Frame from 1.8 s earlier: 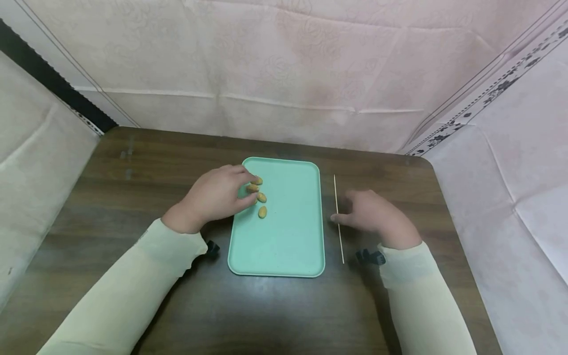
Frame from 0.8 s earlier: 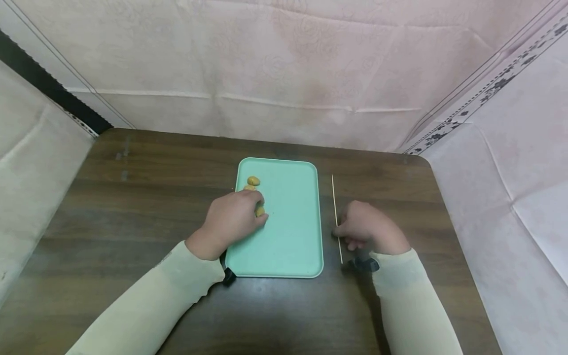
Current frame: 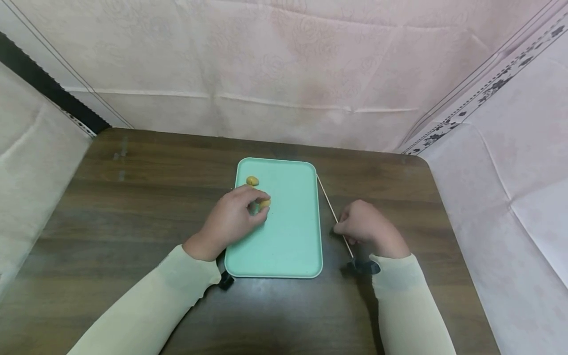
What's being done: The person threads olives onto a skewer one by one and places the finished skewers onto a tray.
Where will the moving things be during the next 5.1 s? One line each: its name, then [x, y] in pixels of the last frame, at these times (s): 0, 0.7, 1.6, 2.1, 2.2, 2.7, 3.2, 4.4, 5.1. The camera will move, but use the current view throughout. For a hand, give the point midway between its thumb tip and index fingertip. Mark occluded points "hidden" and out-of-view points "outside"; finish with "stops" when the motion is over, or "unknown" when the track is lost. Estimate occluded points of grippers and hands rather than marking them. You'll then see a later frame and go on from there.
thin wooden skewer: [335, 217] [301, 179] [286, 191] [285, 195] stops
yellow-green olive: [264, 203] [246, 175] [240, 172] [240, 173] [240, 173] [240, 172] [237, 171] [241, 174] [246, 177]
left hand: [265, 205] [246, 175] [237, 171] [240, 173] [240, 173] [238, 175] [236, 171] [242, 175] [246, 177]
right hand: [339, 230] [322, 198] [307, 205] [305, 207] [304, 207] [303, 207] stops

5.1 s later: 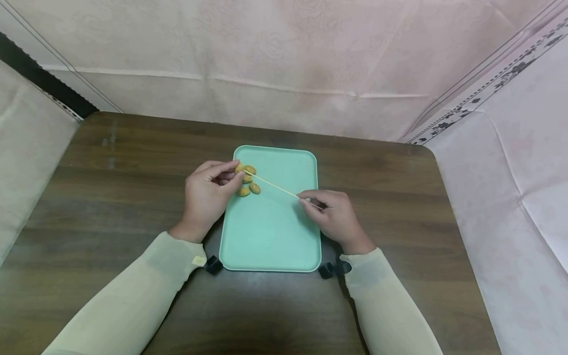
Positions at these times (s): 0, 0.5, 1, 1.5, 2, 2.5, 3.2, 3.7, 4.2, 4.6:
thin wooden skewer: [279, 188] [277, 188] [278, 186] [280, 184] [280, 183] [279, 184] [276, 179] [286, 171] stops
yellow-green olive: [240, 168] [247, 172] [260, 175] [274, 181] [287, 186] [292, 192] [290, 188] [301, 182] stops
left hand: [240, 168] [247, 171] [261, 176] [275, 182] [288, 188] [293, 193] [291, 190] [273, 189] [256, 190] [251, 190]
right hand: [297, 201] [294, 200] [294, 198] [295, 198] [296, 196] [295, 198] [296, 195] [307, 187] stops

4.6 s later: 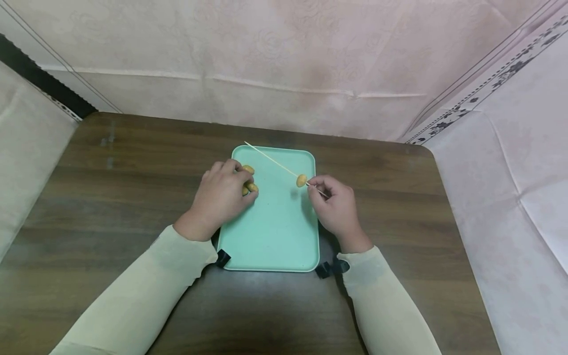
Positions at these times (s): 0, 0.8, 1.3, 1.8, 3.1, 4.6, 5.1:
thin wooden skewer: [287, 170] [286, 170] [284, 171] [280, 174] [280, 179] stops
yellow-green olive: [302, 180] [301, 182] [299, 183] [297, 185] [294, 188] stops
yellow-green olive: [253, 187] [254, 167] [237, 155] [230, 148] [238, 155] [261, 170] [269, 177]
left hand: [250, 190] [255, 168] [239, 152] [230, 146] [239, 155] [261, 171] [270, 178]
right hand: [307, 186] [306, 187] [305, 187] [302, 190] [301, 192] stops

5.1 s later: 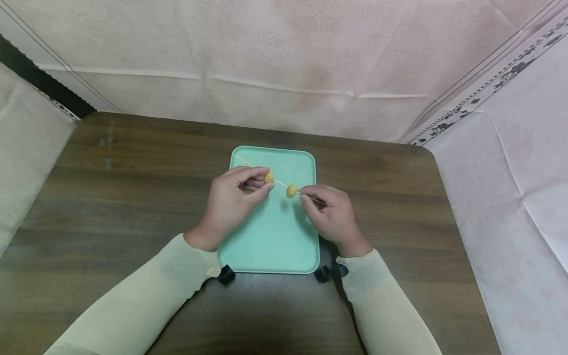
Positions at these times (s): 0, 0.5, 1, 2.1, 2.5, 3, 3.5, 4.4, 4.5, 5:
yellow-green olive: [291, 191] [290, 191] [290, 192] [300, 183] [299, 183] [298, 185] [296, 186] stops
yellow-green olive: [269, 177] [276, 182] [279, 185] [291, 178] [290, 177] [289, 180] [286, 181] stops
yellow-green olive: [241, 192] [241, 192] [241, 192] [241, 192] [241, 192] [244, 187] [235, 160] [232, 153] stops
left hand: [270, 179] [276, 184] [280, 187] [256, 192] [242, 195] [246, 188] [240, 161] [230, 151] stops
right hand: [298, 196] [297, 196] [296, 196] [307, 188] [306, 188] [304, 190] [302, 191] stops

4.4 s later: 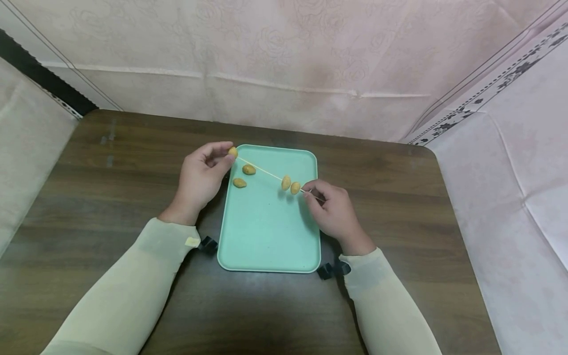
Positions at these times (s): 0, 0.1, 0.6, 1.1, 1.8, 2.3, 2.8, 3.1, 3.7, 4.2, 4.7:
yellow-green olive: [233, 152] [233, 152] [234, 152] [232, 151] [236, 156] [239, 157] [243, 158] [248, 161] [255, 167] [262, 172] [266, 175]
left hand: [232, 150] [232, 149] [233, 151] [232, 151] [236, 156] [238, 157] [243, 159] [248, 162] [256, 168] [262, 172] [267, 176]

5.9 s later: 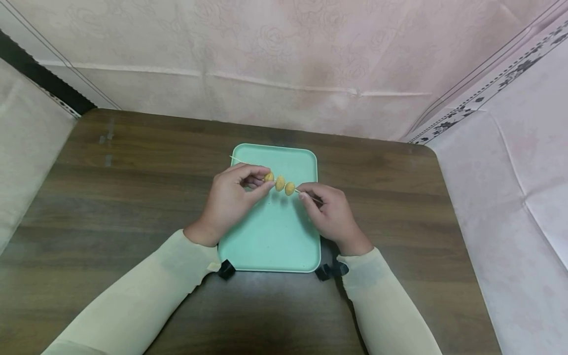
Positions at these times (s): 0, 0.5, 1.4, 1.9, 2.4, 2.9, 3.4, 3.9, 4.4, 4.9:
thin wooden skewer: [278, 181] [284, 172] [288, 175] [287, 177] stops
yellow-green olive: [289, 188] [297, 180] [302, 182] [300, 184] stops
yellow-green olive: [280, 183] [289, 175] [294, 178] [291, 179] stops
yellow-green olive: [269, 177] [278, 169] [283, 172] [280, 174] [280, 174] [282, 173] [280, 174] stops
yellow-green olive: [240, 182] [240, 182] [240, 182] [239, 183] [242, 170] [238, 157] [233, 154] stops
left hand: [271, 178] [261, 171] [239, 183] [237, 186] [240, 172] [238, 159] [235, 153] stops
right hand: [296, 194] [303, 185] stops

